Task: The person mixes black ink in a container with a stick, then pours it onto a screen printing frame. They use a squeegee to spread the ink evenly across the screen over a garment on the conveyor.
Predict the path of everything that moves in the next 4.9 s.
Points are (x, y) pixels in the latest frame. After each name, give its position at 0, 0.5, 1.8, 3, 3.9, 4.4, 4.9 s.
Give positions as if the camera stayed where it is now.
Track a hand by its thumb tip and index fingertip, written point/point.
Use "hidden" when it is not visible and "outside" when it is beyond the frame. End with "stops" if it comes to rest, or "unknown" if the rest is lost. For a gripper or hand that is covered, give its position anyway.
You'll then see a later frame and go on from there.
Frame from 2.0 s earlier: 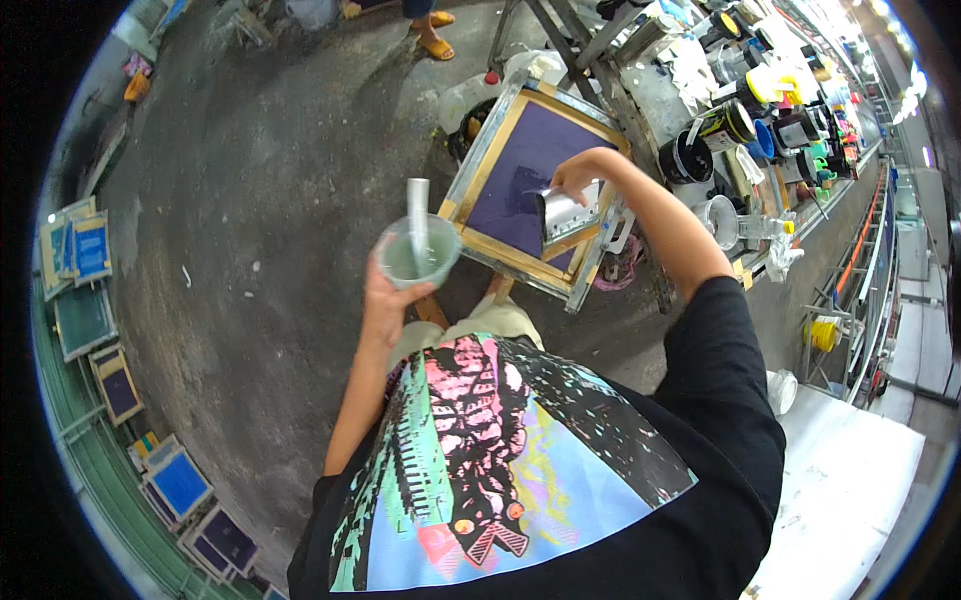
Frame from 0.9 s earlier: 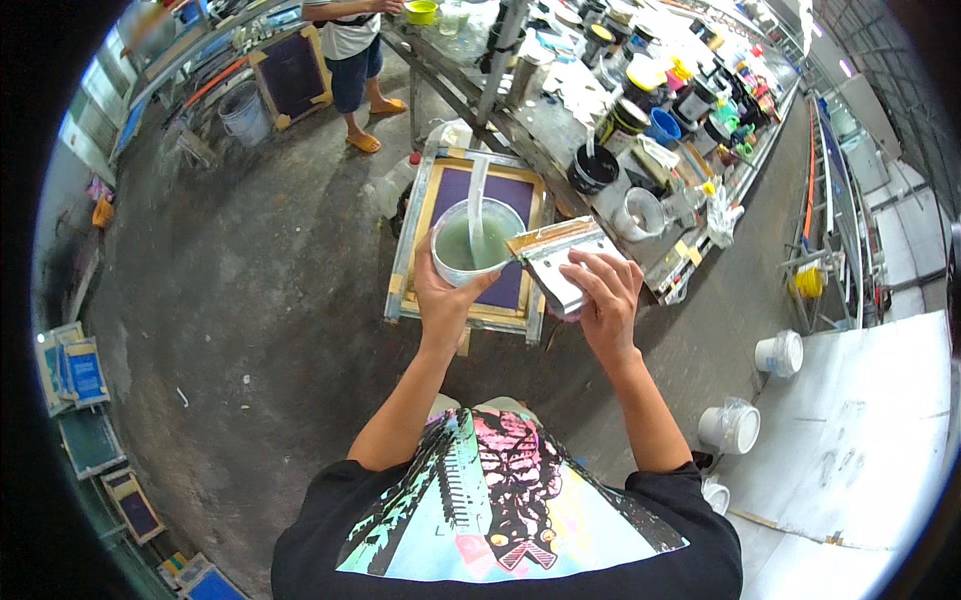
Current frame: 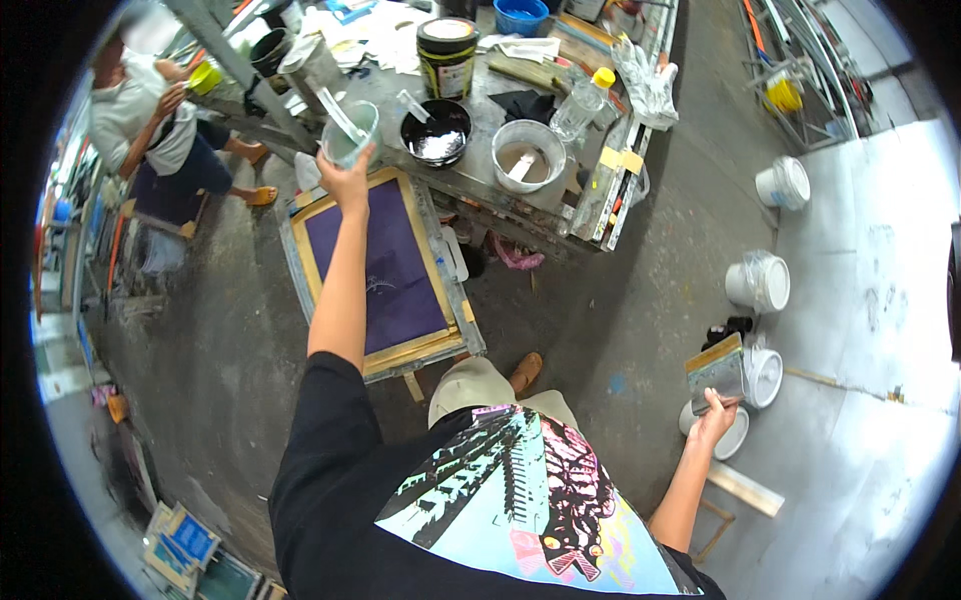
clear cup of pale green liquid with spatula: (350, 133) (606, 141) stops
metal-handled squeegee: (716, 374) (731, 370) (703, 406) (687, 329) (714, 313) stops
plastic container of black ink: (437, 132) (437, 132) (437, 132) (437, 132) (524, 288) (578, 348) (589, 351)
ink-stained white stirring stick: (414, 106) (414, 106) (414, 106) (414, 106) (526, 249) (611, 327) (622, 337)
left hand: (374, 149)/(331, 145) (424, 174)/(432, 158) (513, 152)/(574, 167) (560, 240)/(537, 219) (539, 327)/(500, 259) (528, 332)/(552, 301) (559, 317)/(598, 320)
right hand: (705, 387)/(721, 393) (716, 393)/(730, 389) (691, 423)/(702, 415) (690, 338)/(678, 339) (601, 253)/(597, 231) (623, 291)/(600, 283) (635, 319)/(635, 310)

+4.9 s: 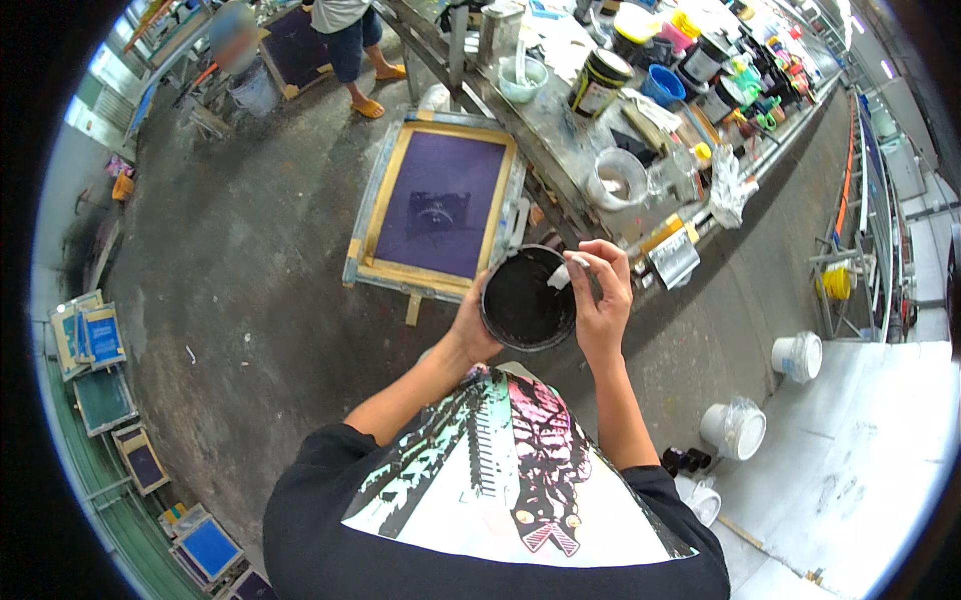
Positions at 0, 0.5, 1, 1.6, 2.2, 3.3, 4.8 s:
plastic container of black ink: (529, 298) (556, 254) (555, 301) (528, 352) (531, 341) (596, 289) (610, 291)
ink-stained white stirring stick: (563, 273) (594, 226) (517, 262) (498, 300) (511, 287) (587, 238) (621, 240)
left hand: (487, 269)/(532, 265) (487, 250)/(524, 255) (506, 278)/(554, 290) (517, 305)/(561, 315) (519, 295)/(561, 311) (549, 247)/(583, 268) (572, 257)/(596, 288)
right hand: (573, 267)/(572, 256) (511, 322)/(503, 289) (611, 264)/(606, 249) (553, 290)/(553, 283) (564, 287)/(557, 277) (605, 252)/(606, 244) (627, 287)/(633, 281)

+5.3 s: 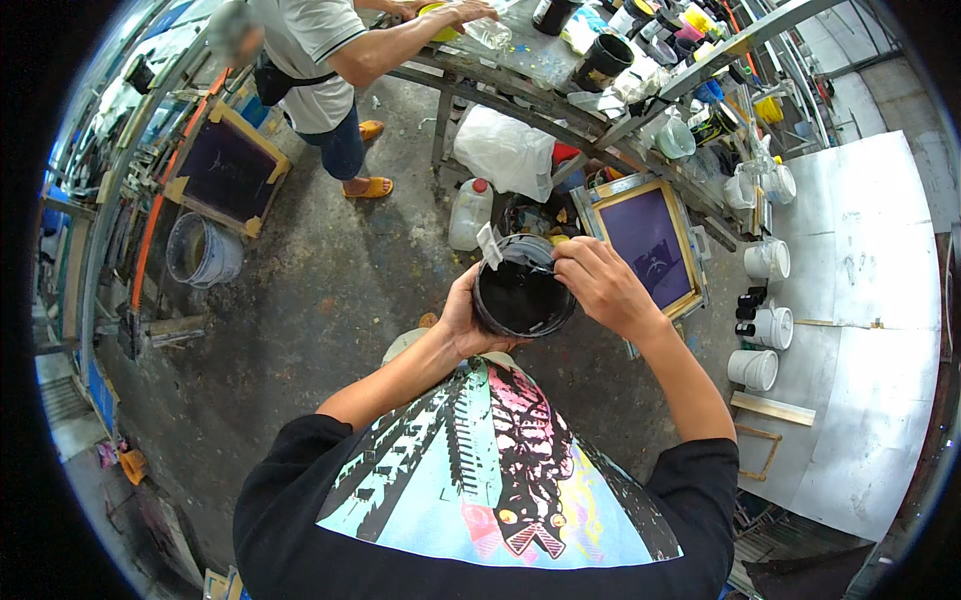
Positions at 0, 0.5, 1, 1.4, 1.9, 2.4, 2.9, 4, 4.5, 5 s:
plastic container of black ink: (524, 288) (516, 285) (515, 305) (510, 267) (519, 288) (518, 295) (524, 290) (527, 290) (521, 303) (524, 303)
ink-stained white stirring stick: (491, 249) (479, 271) (492, 281) (507, 282) (484, 317) (488, 326) (488, 317) (497, 311) (500, 319) (502, 317)
large skin of dried black ink: (538, 265) (542, 269) (544, 263) (545, 259) (547, 254) (542, 270) (548, 271) (548, 294) stops
left hand: (487, 257)/(533, 264) (480, 256)/(525, 266) (487, 258)/(523, 272) (471, 246)/(512, 245) (485, 248)/(522, 253) (483, 260)/(519, 267) (494, 256)/(529, 267) (497, 270)/(525, 279) (499, 280)/(520, 290) (501, 283)/(521, 292)
right hand: (563, 280)/(562, 266) (564, 273)/(571, 266) (497, 299)/(485, 252) (512, 316)/(519, 305) (560, 262)/(569, 238) (562, 282)/(566, 273) (577, 275)/(581, 270) (578, 290)/(582, 285) (584, 273)/(588, 268) (581, 272)/(585, 264)

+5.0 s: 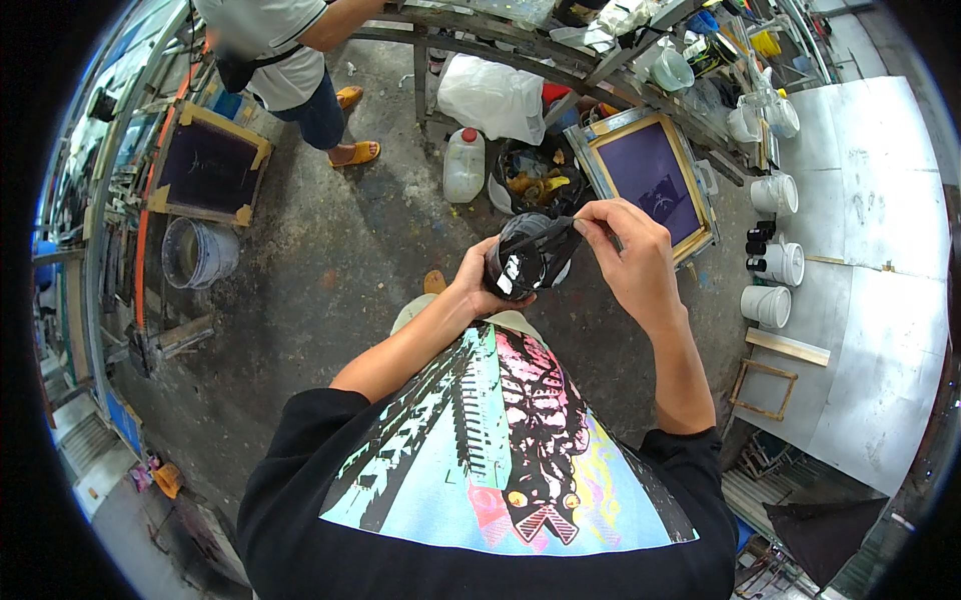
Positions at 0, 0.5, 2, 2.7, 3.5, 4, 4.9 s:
plastic container of black ink: (530, 256) (531, 266) (557, 157) (563, 72) (553, 152) (547, 152) (552, 192)
ink-stained white stirring stick: (509, 273) (518, 276) hidden (569, 95) (616, 105) (582, 97) (602, 155)
large skin of dried black ink: (551, 243) (537, 253) (570, 200) (557, 171) (517, 213) (527, 212) (543, 234)
left hand: (504, 238)/(526, 245) (513, 243)/(533, 250) (520, 137)/(553, 139) (503, 39)/(547, 52) (499, 111)/(545, 126) (490, 124)/(539, 131) (518, 170)/(528, 156)
right hand: (584, 224)/(587, 216) (565, 234)/(568, 224) (582, 249)/(586, 241) (560, 242)/(580, 227) (662, 106)/(669, 104) (611, 200)/(618, 199) (575, 222)/(574, 223)

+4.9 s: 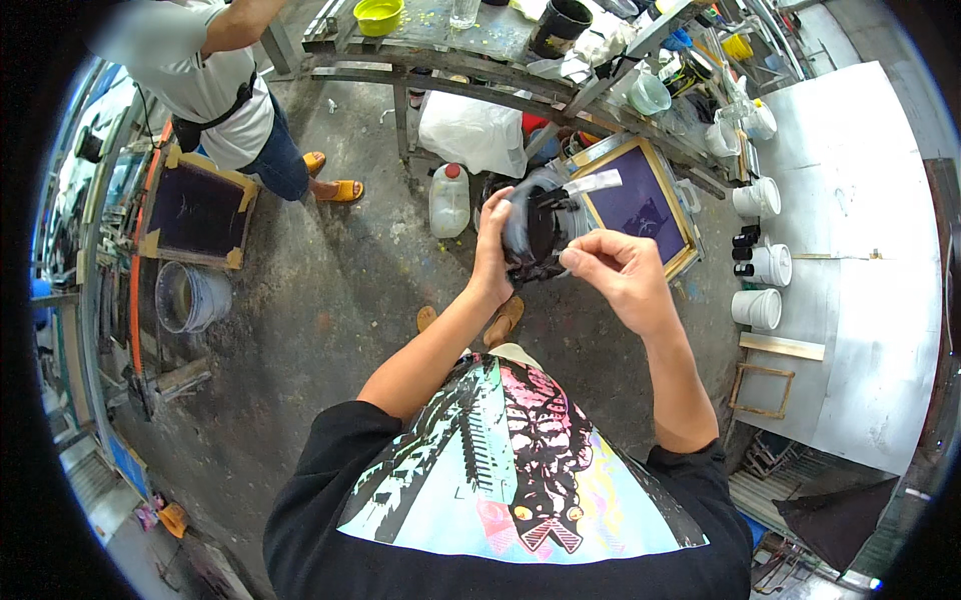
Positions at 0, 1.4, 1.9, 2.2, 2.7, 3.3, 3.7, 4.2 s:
plastic container of black ink: (541, 225) (478, 282) (399, 285) (365, 306) (397, 302) (448, 265) (454, 273) (444, 270)
ink-stained white stirring stick: (586, 184) (519, 290) (428, 285) (388, 296) (434, 289) hidden hidden hidden
large skin of dried black ink: (536, 270) (600, 119) (533, 173) (515, 218) hidden hidden hidden hidden
left hand: (506, 207)/(515, 191) (456, 248)/(493, 253) (374, 266)/(417, 261) (337, 294)/(382, 280) (356, 287)/(399, 266) (407, 251)/(430, 232) (394, 243)/(436, 238) (395, 245)/(431, 224)
right hand: (567, 256)/(565, 256) (630, 92)/(636, 88) (554, 160)/(558, 149) (529, 204)/(531, 197) (543, 174)/(539, 165) (438, 296)/(428, 289) (429, 297)/(439, 297) (473, 302)/(477, 293)

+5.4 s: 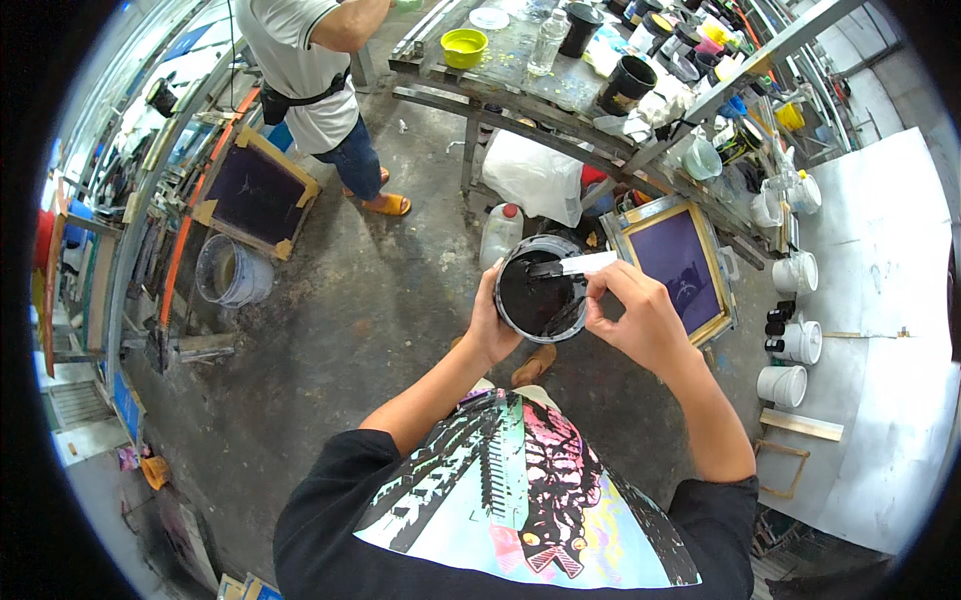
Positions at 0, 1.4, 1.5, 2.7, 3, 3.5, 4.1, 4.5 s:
plastic container of black ink: (542, 289) (559, 296) (564, 297) (426, 312) (505, 276) (527, 252) (545, 281) (564, 279)
ink-stained white stirring stick: (578, 265) (594, 278) (596, 281) (455, 285) (543, 264) (575, 242) (551, 282) (580, 280)
thin strip of dried black ink: (566, 313) (628, 291) (642, 277) hidden hidden hidden hidden hidden
left hand: (497, 263)/(537, 256) (511, 271)/(555, 271) (513, 276)/(557, 278) (382, 305)/(421, 289) (456, 247)/(494, 243) (471, 232)/(511, 220) (509, 239)/(548, 249) (526, 244)/(563, 256)
right hand: (593, 305)/(600, 295) (674, 272)/(677, 262) (678, 266)/(681, 258) (580, 218)/(582, 218) (559, 277)/(574, 271) (602, 264)/(604, 253) (604, 299)/(579, 281) (601, 280)/(602, 281)

